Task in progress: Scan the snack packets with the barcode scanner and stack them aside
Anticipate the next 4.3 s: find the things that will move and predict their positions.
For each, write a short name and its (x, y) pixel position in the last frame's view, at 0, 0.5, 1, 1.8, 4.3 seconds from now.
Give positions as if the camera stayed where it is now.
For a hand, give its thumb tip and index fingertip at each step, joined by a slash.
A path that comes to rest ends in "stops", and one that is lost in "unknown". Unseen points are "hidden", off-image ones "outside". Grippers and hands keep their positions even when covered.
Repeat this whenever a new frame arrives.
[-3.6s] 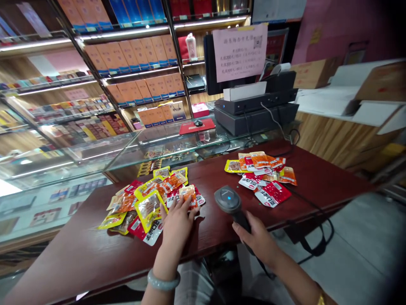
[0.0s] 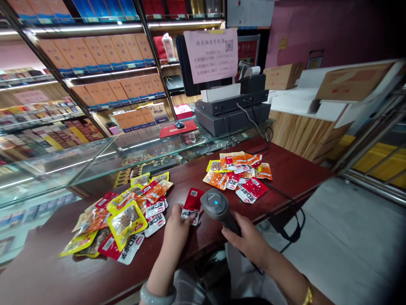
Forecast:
gray barcode scanner: (218, 208) (215, 210) (223, 205) (217, 211) (226, 203)
red and white snack packet: (193, 205) (195, 200) (203, 203) (215, 208) (215, 208)
orange snack packet: (158, 189) (158, 189) (158, 189) (160, 186) (209, 181)
left hand: (191, 214)/(186, 213) (196, 210)/(191, 206) (218, 208)/(209, 193) (155, 193)/(154, 191) (182, 216)/(174, 203)
right hand: (219, 230)/(218, 225) (216, 235)/(210, 222) (225, 227)/(222, 219) (217, 232)/(212, 221) (226, 223)/(230, 225)

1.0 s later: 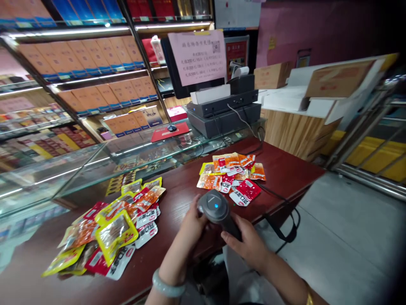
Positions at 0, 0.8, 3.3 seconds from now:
gray barcode scanner: (216, 210) (209, 216) (219, 208)
red and white snack packet: (197, 208) (210, 212) (210, 212)
orange snack packet: (150, 197) (151, 194) (200, 186)
left hand: (212, 213)/(203, 197) (148, 200)/(147, 198) (176, 222)/(167, 209)
right hand: (217, 234)/(215, 224) (210, 240)/(206, 227) (219, 229)/(223, 230)

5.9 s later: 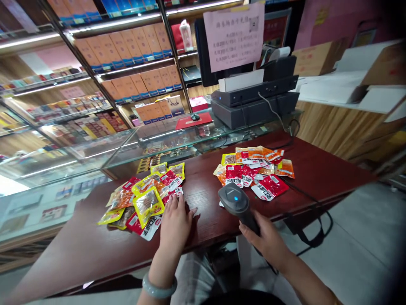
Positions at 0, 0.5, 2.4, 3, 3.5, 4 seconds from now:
gray barcode scanner: (237, 203) (231, 205) (247, 199) (220, 213) (225, 209) (225, 204)
red and white snack packet: (174, 197) (195, 207) (235, 176) stops
large yellow snack packet: (148, 205) (148, 205) (148, 205) (153, 205) (161, 200) (189, 193)
left hand: (191, 207)/(187, 195) (192, 212)/(190, 202) (216, 191)/(215, 182) (155, 210)/(143, 214) (159, 214)/(149, 210) (191, 196)/(181, 198)
right hand: (237, 223)/(238, 219) (230, 226)/(231, 222) (245, 219)/(246, 217) (219, 235)/(217, 223) (224, 232)/(223, 223) (224, 229)/(222, 219)

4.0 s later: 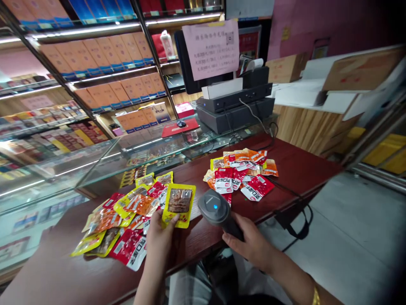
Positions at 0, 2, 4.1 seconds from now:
gray barcode scanner: (217, 211) (228, 203) (224, 191)
large yellow snack packet: (179, 204) (231, 176) (231, 176)
small yellow snack packet: (165, 180) (178, 178) (209, 167)
left hand: (181, 208)/(171, 211) (189, 186)/(185, 180) (211, 173)/(203, 172)
right hand: (217, 238)/(215, 228) (226, 230)/(223, 217) (222, 210)/(219, 199)

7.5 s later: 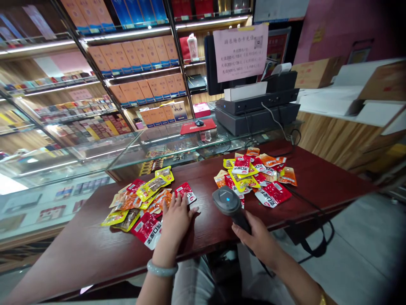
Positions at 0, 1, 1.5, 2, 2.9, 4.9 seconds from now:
gray barcode scanner: (230, 205) (216, 205) (211, 208) (219, 205) (243, 194) (227, 197)
red and white snack packet: (185, 193) (194, 190) (194, 190) (194, 190) (194, 190) hidden
orange snack packet: (162, 202) (174, 204) (178, 203) (188, 194) (233, 169) hidden
left hand: (192, 208)/(189, 195) (172, 207)/(164, 198) (176, 208)/(168, 197) (182, 193)/(175, 195) (215, 186)/(213, 179) (182, 212)/(176, 205)
right hand: (228, 224)/(225, 218) (216, 224)/(213, 214) (210, 228)/(207, 216) (219, 226)/(215, 217) (241, 209)/(239, 204) (225, 217)/(224, 213)

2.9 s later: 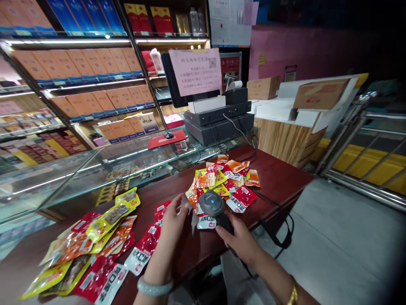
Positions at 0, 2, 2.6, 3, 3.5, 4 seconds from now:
gray barcode scanner: (214, 207) (199, 214) (188, 227) (197, 219) (194, 224) (179, 242)
red and white snack packet: (143, 248) (152, 240) (164, 220) (177, 200) (186, 190) (186, 190)
left hand: (188, 203)/(185, 196) (153, 242)/(146, 234) (164, 221)/(159, 218) (177, 204)/(172, 204) (148, 252)/(140, 234) (129, 275)/(102, 263)
right hand: (212, 225)/(211, 218) (197, 238)/(198, 232) (187, 256)/(186, 240) (195, 244)/(195, 235) (193, 249)/(200, 247) (178, 270)/(178, 255)

